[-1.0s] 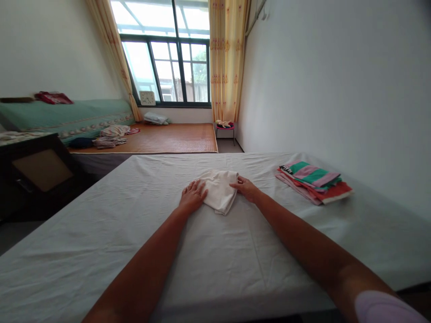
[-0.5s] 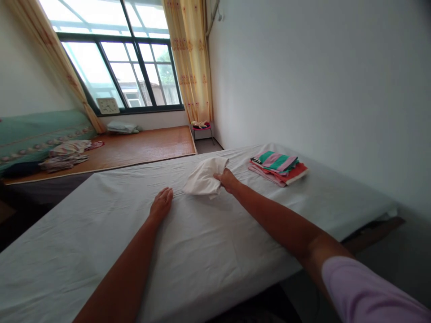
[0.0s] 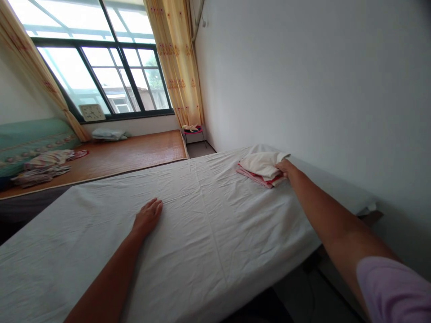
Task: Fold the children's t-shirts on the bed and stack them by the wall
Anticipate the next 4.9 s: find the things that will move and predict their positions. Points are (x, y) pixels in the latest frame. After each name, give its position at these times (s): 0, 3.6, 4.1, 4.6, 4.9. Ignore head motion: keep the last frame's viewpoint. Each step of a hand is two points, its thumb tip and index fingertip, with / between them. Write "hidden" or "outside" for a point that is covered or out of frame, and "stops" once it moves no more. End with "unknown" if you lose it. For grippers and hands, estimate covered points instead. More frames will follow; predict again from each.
white t-shirt: (261, 162) (264, 167) (232, 165) (178, 162) (107, 240)
coral red t-shirt: (264, 180) (259, 184) (231, 182) (183, 179) (138, 210)
left hand: (160, 206)/(161, 202) (165, 210)/(166, 203) (164, 212)/(167, 205) (143, 201)/(148, 193) (119, 222)/(124, 222)
right hand: (272, 164)/(273, 161) (279, 164)/(282, 164) unknown

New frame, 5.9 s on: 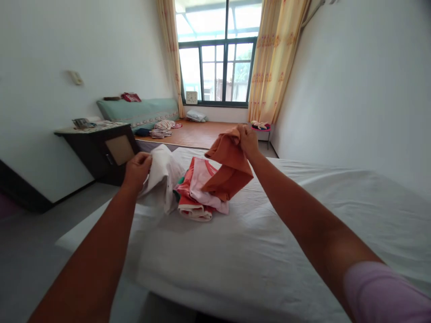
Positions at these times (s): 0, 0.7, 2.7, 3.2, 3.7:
white t-shirt: (162, 172) (166, 180) stops
orange cartoon t-shirt: (229, 166) (239, 175) stops
green and pink striped t-shirt: (181, 181) hidden (194, 185) (233, 186) (230, 200)
coral red t-shirt: (190, 195) (187, 201) hidden (160, 194) (173, 191)
light pink t-shirt: (205, 187) (203, 187) (227, 197) hidden hidden
left hand: (154, 158)/(155, 161) (186, 190)/(183, 195) unknown
right hand: (237, 126)/(238, 135) (208, 180)/(208, 181) (207, 164)/(207, 165) (248, 148)/(245, 148) (229, 177)/(227, 172)

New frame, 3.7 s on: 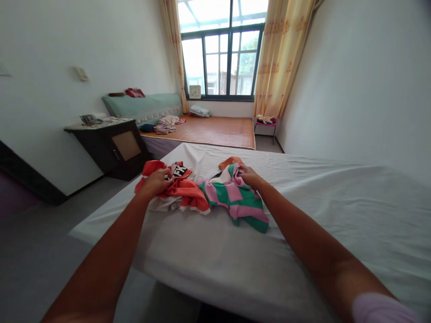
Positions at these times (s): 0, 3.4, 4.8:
white t-shirt: (164, 204) (192, 182) (206, 174)
green and pink striped t-shirt: (234, 196) (225, 197) (229, 202)
coral red t-shirt: (176, 186) hidden (169, 162)
left hand: (174, 180)/(172, 178) (188, 170)/(183, 170) (189, 171)/(189, 167)
right hand: (233, 173)/(231, 168) (222, 162)/(225, 158) (223, 165)/(223, 163)

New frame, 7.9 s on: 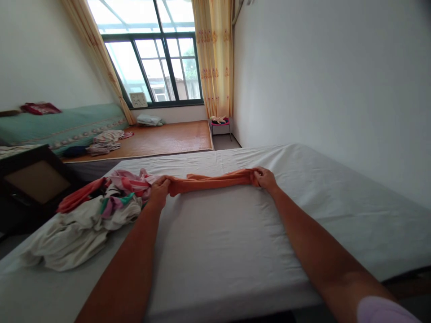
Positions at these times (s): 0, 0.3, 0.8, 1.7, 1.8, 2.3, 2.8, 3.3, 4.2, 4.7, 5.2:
orange cartoon t-shirt: (212, 182) (225, 186) (223, 197) (229, 189) (230, 186) (229, 192) (225, 198) (227, 198) (234, 197) (231, 194) (230, 192)
left hand: (174, 178)/(173, 178) (174, 193)/(164, 198) (209, 199)/(213, 190) (179, 170)/(181, 161) (186, 173)/(185, 164) (201, 204)/(204, 191) (182, 210)/(185, 209) (189, 200)/(191, 200) (203, 173)/(204, 172) (202, 166)/(203, 166) (212, 188)/(218, 181)
right hand: (255, 173)/(251, 170) (273, 171)/(268, 171) (267, 169)/(265, 170) (269, 159)/(269, 154) (263, 162)/(272, 151) (259, 180)/(264, 175) (264, 187)/(268, 189) (264, 180)/(260, 177) (274, 171)/(270, 168) (274, 171)/(271, 168) (270, 172)/(267, 170)

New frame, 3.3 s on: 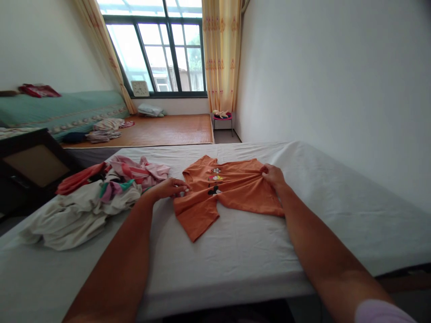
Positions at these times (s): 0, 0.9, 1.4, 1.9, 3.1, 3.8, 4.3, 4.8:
orange cartoon t-shirt: (226, 190) (232, 190) (230, 187) (229, 185) (229, 185) (229, 184) (227, 181) (226, 192)
left hand: (188, 190)/(189, 191) (203, 165)/(203, 164) (202, 158)/(203, 158) (211, 180)/(217, 173) (206, 194)/(211, 187) (183, 228)/(194, 216) (188, 212)/(192, 210) (177, 219)/(179, 218)
right hand: (263, 175)/(260, 172) (274, 167)/(270, 163) (274, 167)/(271, 164) (270, 167)/(267, 165) (263, 174)/(261, 170) (262, 170)/(261, 170) (255, 213)/(248, 203) (280, 211)/(277, 213)

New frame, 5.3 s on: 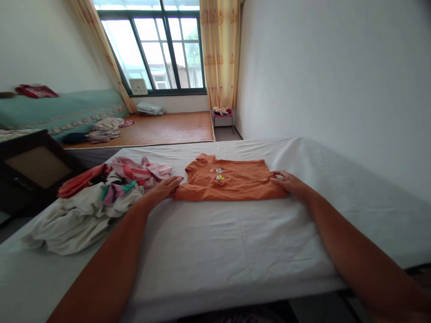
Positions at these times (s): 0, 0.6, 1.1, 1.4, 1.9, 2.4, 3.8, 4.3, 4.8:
left hand: (184, 179)/(186, 180) (193, 193)/(196, 187) (204, 194)/(208, 187) (204, 194)/(206, 186) (200, 192)/(203, 185) (185, 187)/(198, 177) (193, 173)/(194, 170) (187, 168)/(188, 163) (205, 180)/(207, 175)
right hand: (269, 180)/(268, 175) (275, 186)/(275, 176) (253, 183)/(252, 184) (230, 162)/(230, 162) (212, 158)/(209, 152) (248, 161)/(239, 157) (264, 166)/(263, 166) (270, 158)/(269, 160) (269, 177)/(271, 178)

